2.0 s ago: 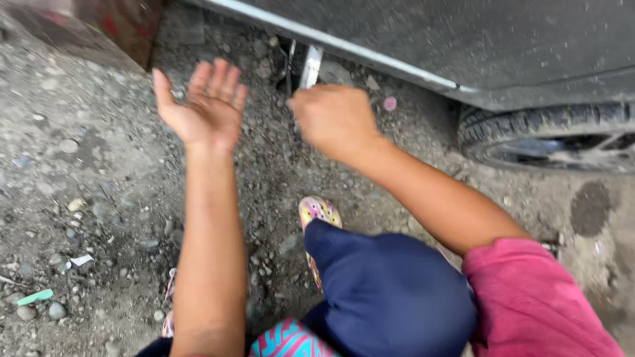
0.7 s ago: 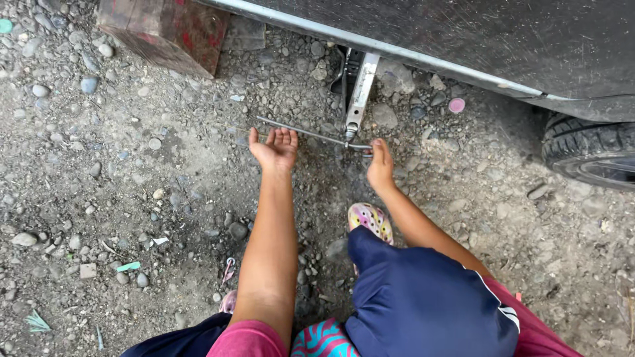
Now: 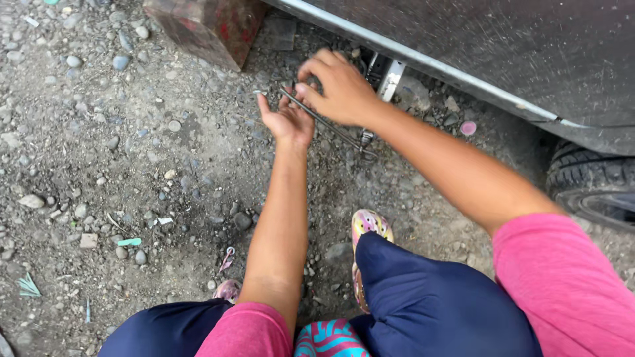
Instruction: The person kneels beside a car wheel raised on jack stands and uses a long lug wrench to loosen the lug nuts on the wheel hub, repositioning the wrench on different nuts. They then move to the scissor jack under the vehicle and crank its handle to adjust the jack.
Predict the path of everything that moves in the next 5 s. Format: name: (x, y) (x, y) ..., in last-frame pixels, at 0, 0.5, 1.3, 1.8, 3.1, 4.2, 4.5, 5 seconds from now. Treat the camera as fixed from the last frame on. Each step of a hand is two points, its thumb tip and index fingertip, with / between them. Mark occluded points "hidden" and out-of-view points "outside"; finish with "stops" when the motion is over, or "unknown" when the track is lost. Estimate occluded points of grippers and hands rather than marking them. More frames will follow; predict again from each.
thin metal jack crank rod: (327, 124) (310, 122) (388, 159) (360, 150) (362, 152) (380, 153) (365, 151) (338, 142)
left hand: (252, 88)/(293, 76) (236, 105)/(285, 82) (326, 108)/(344, 117) (298, 115)/(323, 121) (257, 127)/(288, 110) (361, 109)/(373, 119) (322, 102)/(324, 114) (257, 89)/(288, 97)
right hand: (291, 88)/(296, 72) (219, 91)/(241, 111) (464, 146)/(452, 165) (416, 133)/(408, 124) (262, 121)/(271, 126) (392, 162)/(409, 159) (383, 149)/(395, 159) (385, 118)/(379, 123)

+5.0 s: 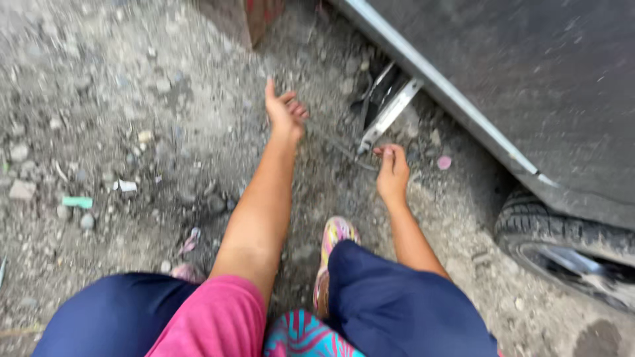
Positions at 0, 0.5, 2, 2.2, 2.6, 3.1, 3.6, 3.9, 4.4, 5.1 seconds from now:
thin metal jack crank rod: (335, 145) (344, 131) (352, 159) (349, 157) (359, 157) (328, 128) (347, 143) (359, 152) (376, 166) (374, 170)
left hand: (266, 69)/(294, 87) (270, 51)/(315, 48) (294, 109)/(308, 120) (291, 109)/(307, 120) (345, 106)/(334, 120) (286, 68)/(305, 76) (252, 92)/(296, 76) (251, 84)/(295, 78) (316, 117)/(319, 133) (310, 113)/(337, 128)
right hand: (389, 135)/(380, 137) (306, 68)/(310, 62) (402, 160)/(403, 166) (390, 165)/(395, 173) (371, 155)/(366, 156) (413, 152)/(408, 152) (274, 86)/(289, 90) (298, 123)/(313, 133) (462, 158)/(450, 180) (414, 161)/(430, 149)

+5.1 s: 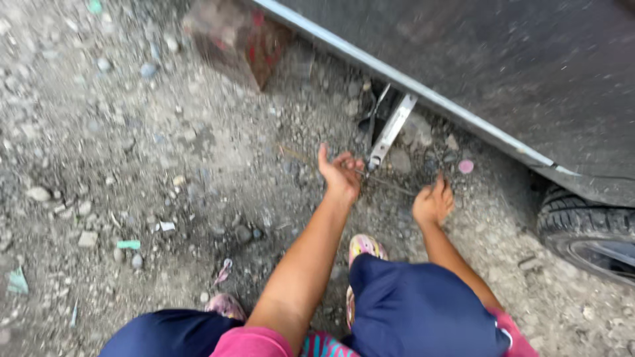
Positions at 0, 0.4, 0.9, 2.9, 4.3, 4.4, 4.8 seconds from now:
thin metal jack crank rod: (389, 184) (329, 152) (341, 151) hidden (395, 186) (398, 187) (375, 182)
left hand: (319, 140)/(347, 150) (250, 103)/(287, 101) (264, 101)/(301, 90) (383, 145)/(389, 158) (344, 137)/(346, 143) (344, 140)/(345, 147) (333, 146)/(343, 155)
right hand: (426, 171)/(442, 156) (422, 153)/(415, 139) (309, 105)/(308, 92) (472, 196)/(461, 190) (410, 175)/(411, 173) (424, 172)/(422, 171) (411, 169)/(414, 165)

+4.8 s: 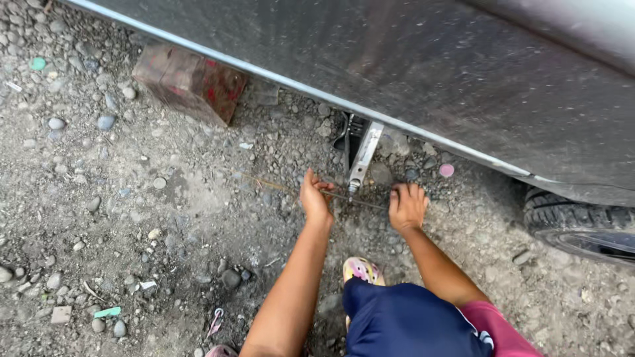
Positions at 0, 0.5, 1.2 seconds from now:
thin metal jack crank rod: (355, 201) (338, 195) (328, 184)
left hand: (308, 169)/(319, 177) (266, 148)/(279, 165) (243, 139)/(287, 121)
right hand: (389, 184)/(391, 179) (417, 173)/(394, 177) (262, 136)/(274, 132)

